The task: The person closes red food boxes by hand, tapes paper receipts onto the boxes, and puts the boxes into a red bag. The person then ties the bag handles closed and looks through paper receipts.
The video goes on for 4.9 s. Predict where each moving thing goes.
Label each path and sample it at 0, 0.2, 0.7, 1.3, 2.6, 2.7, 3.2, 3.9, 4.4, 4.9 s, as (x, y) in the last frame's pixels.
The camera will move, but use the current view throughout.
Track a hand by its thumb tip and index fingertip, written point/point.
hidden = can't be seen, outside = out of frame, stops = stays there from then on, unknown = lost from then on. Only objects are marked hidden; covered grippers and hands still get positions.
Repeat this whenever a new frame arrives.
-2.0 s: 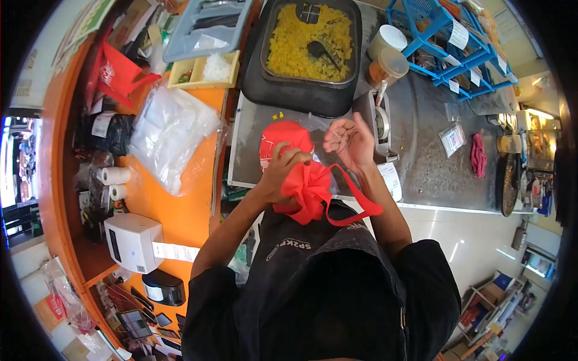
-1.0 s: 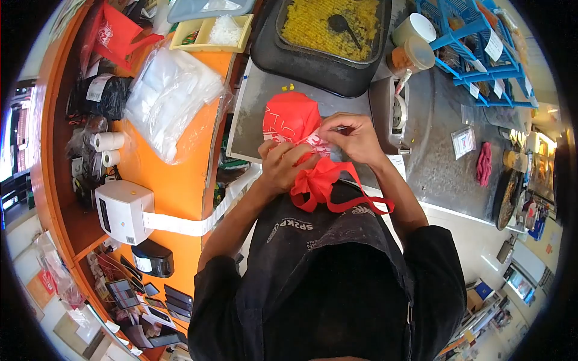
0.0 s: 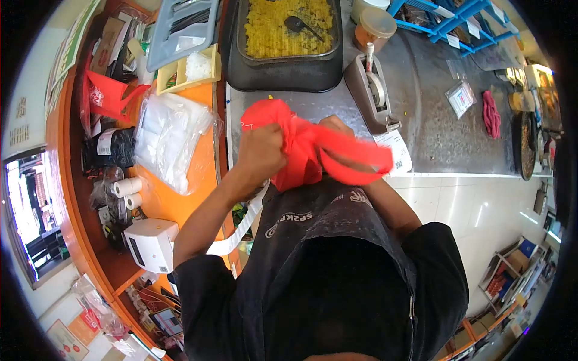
red fabric bag with white print: (291, 140) (293, 146) (289, 141) (298, 128) (297, 140) (295, 140) (299, 138) (303, 137) (310, 140) (298, 134)
left hand: (282, 148)/(277, 142) (289, 122)/(277, 120) (297, 120)/(298, 115) (297, 116)/(305, 109) (291, 124)/(286, 110) (288, 131)/(281, 115) (296, 148)/(293, 127) (300, 130)/(300, 119) (298, 143)/(291, 119) (288, 149)/(289, 130)
right hand: (314, 146)/(311, 135) (328, 154)/(333, 145) (287, 144)/(292, 131) (283, 141)/(278, 134) (303, 141)/(303, 130) (302, 137)/(303, 128) (307, 138)/(311, 133) (295, 171)/(294, 160) (282, 155)/(289, 140) (278, 159)/(280, 149)

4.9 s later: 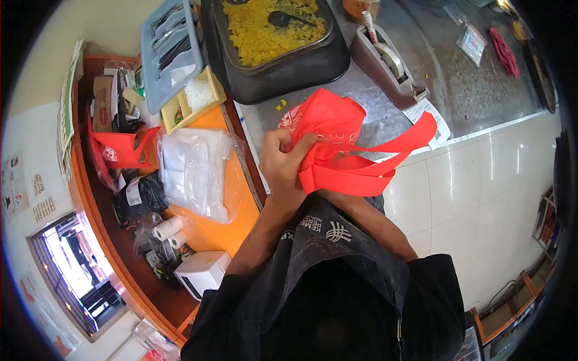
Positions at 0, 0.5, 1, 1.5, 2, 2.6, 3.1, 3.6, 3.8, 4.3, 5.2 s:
red fabric bag with white print: (323, 135) (319, 135) (303, 144) (307, 149) (312, 133) (307, 132) (302, 136) (297, 142) (296, 142) (254, 137) (274, 197)
thin white zip tie: hidden (388, 129) hidden hidden hidden (289, 150) hidden hidden hidden hidden hidden
left hand: (318, 156)/(313, 135) (319, 158)/(312, 143) (297, 155)/(292, 131) (299, 136)/(286, 116) (301, 119)/(299, 108) (281, 133)/(290, 127) (278, 140)/(276, 128) (285, 128)/(281, 120) (270, 131)/(275, 118) (171, 130)/(184, 141) (255, 147)/(249, 147)
right hand: (311, 166)/(310, 156) (398, 139)/(400, 135) (319, 142)/(309, 137) (321, 163)/(316, 151) (281, 155)/(280, 150) (293, 145)/(294, 146) (289, 172)/(289, 167) (317, 155)/(299, 119) (368, 103)/(312, 64) (273, 244)/(254, 211) (254, 110)/(235, 126)

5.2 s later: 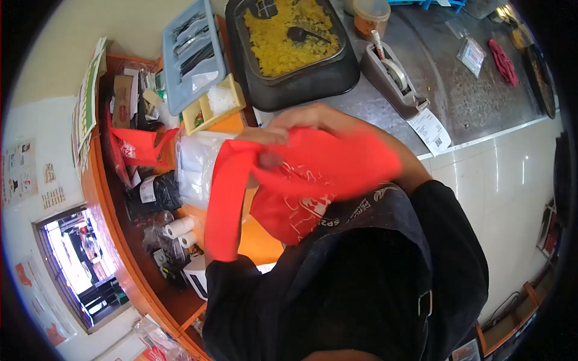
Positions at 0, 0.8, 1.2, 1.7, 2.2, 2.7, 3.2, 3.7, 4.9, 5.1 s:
red fabric bag with white print: (294, 190) (275, 154) (285, 161) (268, 154) (269, 158) (275, 158) (271, 147) (275, 145) (277, 158) (278, 157)
thin white zip tie: hidden hidden (382, 138) (251, 145) (250, 151) (248, 157) (246, 163) (255, 154) hidden hidden
left hand: (279, 145)/(274, 145) (288, 160)/(277, 151) (281, 185)/(282, 158) (273, 167)/(275, 157) (266, 164)/(263, 148) (265, 156)/(258, 137) (259, 142)/(259, 134) (257, 144)/(257, 135) (267, 165)/(262, 150) (272, 160)/(266, 151)
right hand: (277, 114)/(259, 128) (387, 155)/(381, 142) (388, 140)/(386, 136) (271, 134)/(266, 132) (273, 140)/(265, 138) (266, 137)/(259, 136) (263, 172)/(260, 166) (259, 158)/(258, 158) (270, 148)/(267, 149) (274, 152)/(274, 151)

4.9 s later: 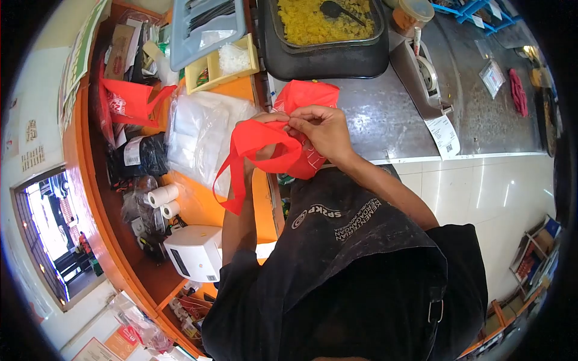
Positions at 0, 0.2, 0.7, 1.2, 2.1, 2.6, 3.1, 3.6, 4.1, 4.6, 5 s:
red fabric bag with white print: (294, 131) (294, 130) (304, 118) (304, 117) (297, 119) (304, 120) (304, 126) (296, 129) stops
paper receipt with QR code: (443, 136) (443, 136) (443, 136) (443, 136) (443, 136) (443, 136) (443, 136) (443, 130) (359, 190) (301, 283) (323, 310)
long strip of printed receipts: (266, 250) (266, 250) (266, 250) (266, 250) (266, 250) (266, 250) (266, 250) (266, 250) (266, 250) (256, 273) (295, 294)
left hand: (286, 137)/(283, 119) (291, 132)/(286, 121) (297, 128)/(291, 125) (301, 131)/(289, 122) (302, 133)/(278, 120) (301, 137)/(286, 130) (284, 124)/(277, 117) (391, 174)/(387, 166) (358, 197)/(356, 177) (294, 292)/(293, 274) (308, 328)/(304, 305)
right hand: (292, 119)/(288, 119) (295, 124)/(295, 123) (298, 132)/(298, 128) (312, 136)/(309, 131) (312, 131)/(303, 128) (319, 135)/(301, 126) (360, 147)/(353, 138) (445, 138)/(451, 139) (383, 199)/(382, 198) (305, 229)/(287, 222) (347, 241)/(340, 239)

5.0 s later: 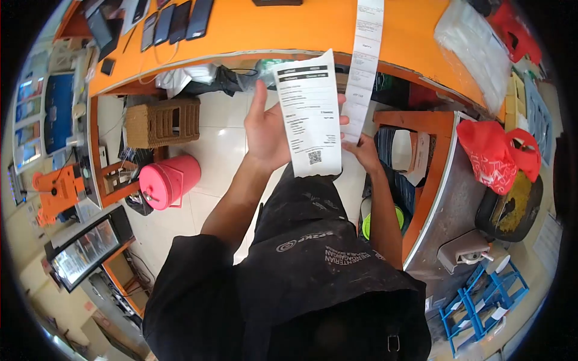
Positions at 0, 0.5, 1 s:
paper receipt with QR code: (309, 116) (303, 189) (315, 173)
long strip of printed receipts: (363, 72) (370, 185) (379, 175)
left hand: (254, 78)/(326, 78) (250, 165)/(321, 147) (334, 178)/(327, 167)
right hand: (342, 145)/(342, 134) (350, 207)/(353, 192) (371, 172)/(366, 161)

